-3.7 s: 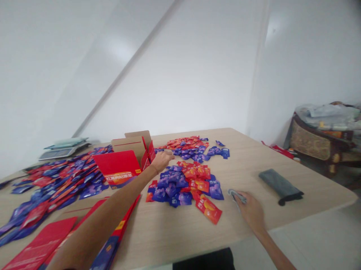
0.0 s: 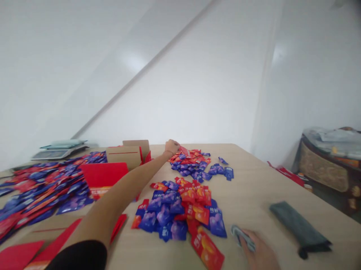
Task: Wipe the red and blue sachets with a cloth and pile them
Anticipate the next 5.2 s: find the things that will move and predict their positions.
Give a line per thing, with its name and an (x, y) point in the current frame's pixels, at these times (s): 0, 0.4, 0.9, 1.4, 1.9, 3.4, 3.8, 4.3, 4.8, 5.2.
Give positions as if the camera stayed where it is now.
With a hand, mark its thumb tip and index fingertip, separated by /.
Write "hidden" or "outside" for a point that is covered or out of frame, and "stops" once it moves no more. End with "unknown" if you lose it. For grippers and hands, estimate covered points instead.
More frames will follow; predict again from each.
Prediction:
small grey cloth: (242, 237) (243, 237) (245, 236) (211, 246) outside (191, 248) (183, 260) outside (166, 267) outside
red sachet: (183, 151) (181, 239) outside outside outside outside outside outside outside outside
left hand: (179, 147)/(179, 147) (168, 237)/(169, 233) outside outside outside outside outside outside outside outside
right hand: (241, 235)/(239, 233) (245, 239)/(242, 234) (245, 239)/(246, 234) (211, 253)/(210, 241) outside (186, 249)/(189, 244) (180, 263)/(181, 253) outside outside/(162, 267) outside

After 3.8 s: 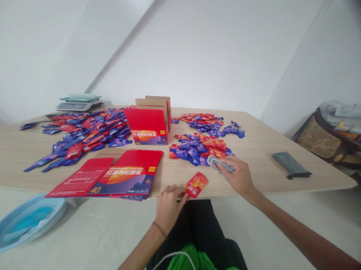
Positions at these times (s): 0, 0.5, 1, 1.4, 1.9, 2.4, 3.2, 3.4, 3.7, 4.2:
small grey cloth: (219, 163) (185, 191) (202, 170) (191, 183) (238, 163) (251, 167) stops
red sachet: (195, 186) (197, 182) (195, 185) (195, 185) (197, 184) (198, 183) (198, 183) (202, 181) (192, 182) (198, 191)
left hand: (186, 193)/(186, 193) (186, 203)/(189, 202) (185, 202)/(191, 199) (186, 203)/(190, 199) (185, 201)/(191, 197) (184, 189)/(185, 182) (175, 180)/(184, 171) (201, 184)/(204, 175) (214, 192)/(209, 179) (214, 202)/(217, 200)
right hand: (219, 163)/(216, 161) (187, 190)/(185, 191) (201, 172)/(198, 171) (195, 185)/(191, 186) (239, 164)/(237, 161) (252, 167)/(250, 165) (252, 167)/(250, 165) stops

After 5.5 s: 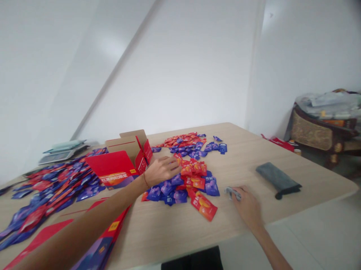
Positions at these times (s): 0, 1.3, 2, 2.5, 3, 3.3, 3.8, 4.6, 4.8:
red sachet: (177, 159) (178, 157) (181, 158) (179, 160) (176, 161) (177, 163) (183, 165) (181, 173) (180, 173)
left hand: (177, 170)/(179, 170) (172, 161)/(173, 161) (172, 164)/(174, 164) (172, 166)/(172, 168) (170, 159)/(175, 159) (173, 159)/(175, 160) (172, 163)/(178, 164) (176, 165)/(175, 165) (174, 166)/(175, 167)

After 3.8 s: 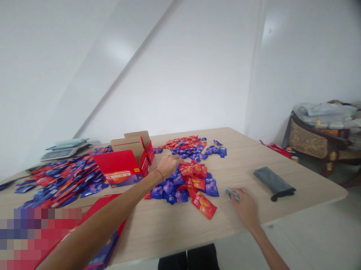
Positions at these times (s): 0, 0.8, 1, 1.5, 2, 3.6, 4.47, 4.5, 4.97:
red sachet: (186, 166) (184, 172) (183, 173) (181, 171) (184, 169) (182, 167) hidden hidden hidden
left hand: (175, 163)/(181, 165) (179, 165)/(178, 165) (178, 166)/(179, 167) (177, 165)/(179, 165) (175, 164)/(177, 166) (173, 170)/(171, 172) (179, 177)/(177, 177) (179, 178)/(177, 176) (175, 252)/(187, 230)

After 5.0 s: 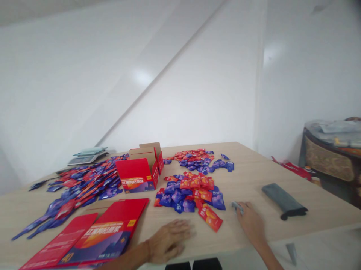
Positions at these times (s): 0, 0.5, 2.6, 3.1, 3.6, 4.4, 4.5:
small grey cloth: (237, 207) (237, 208) (238, 208) (240, 209) (245, 202) (164, 237) (168, 226)
blue sachet: hidden hidden hidden (171, 238) (165, 236) (162, 243) (163, 242)
right hand: (240, 208)/(238, 206) (240, 208)/(237, 206) (240, 209)/(239, 206) (240, 210)/(241, 207) (240, 201)/(245, 201) (168, 241)/(165, 241) (172, 229)/(169, 229)

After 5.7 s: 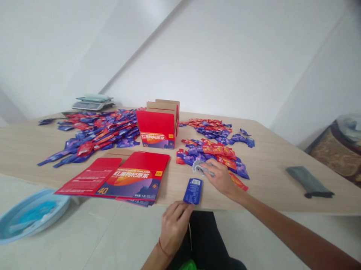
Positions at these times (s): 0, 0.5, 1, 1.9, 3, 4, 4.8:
small grey cloth: (200, 167) (194, 175) (184, 182) (185, 173) (264, 173) stops
left hand: (190, 211)/(195, 208) (187, 209)/(189, 205) (186, 215)/(191, 210) (186, 212)/(191, 209) (206, 187)/(196, 186) (217, 160)/(220, 163) (199, 132)/(206, 131)
right hand: (205, 170)/(199, 167) (199, 177)/(194, 173) (189, 187)/(185, 185) (189, 177)/(185, 177) (267, 173)/(265, 172) stops

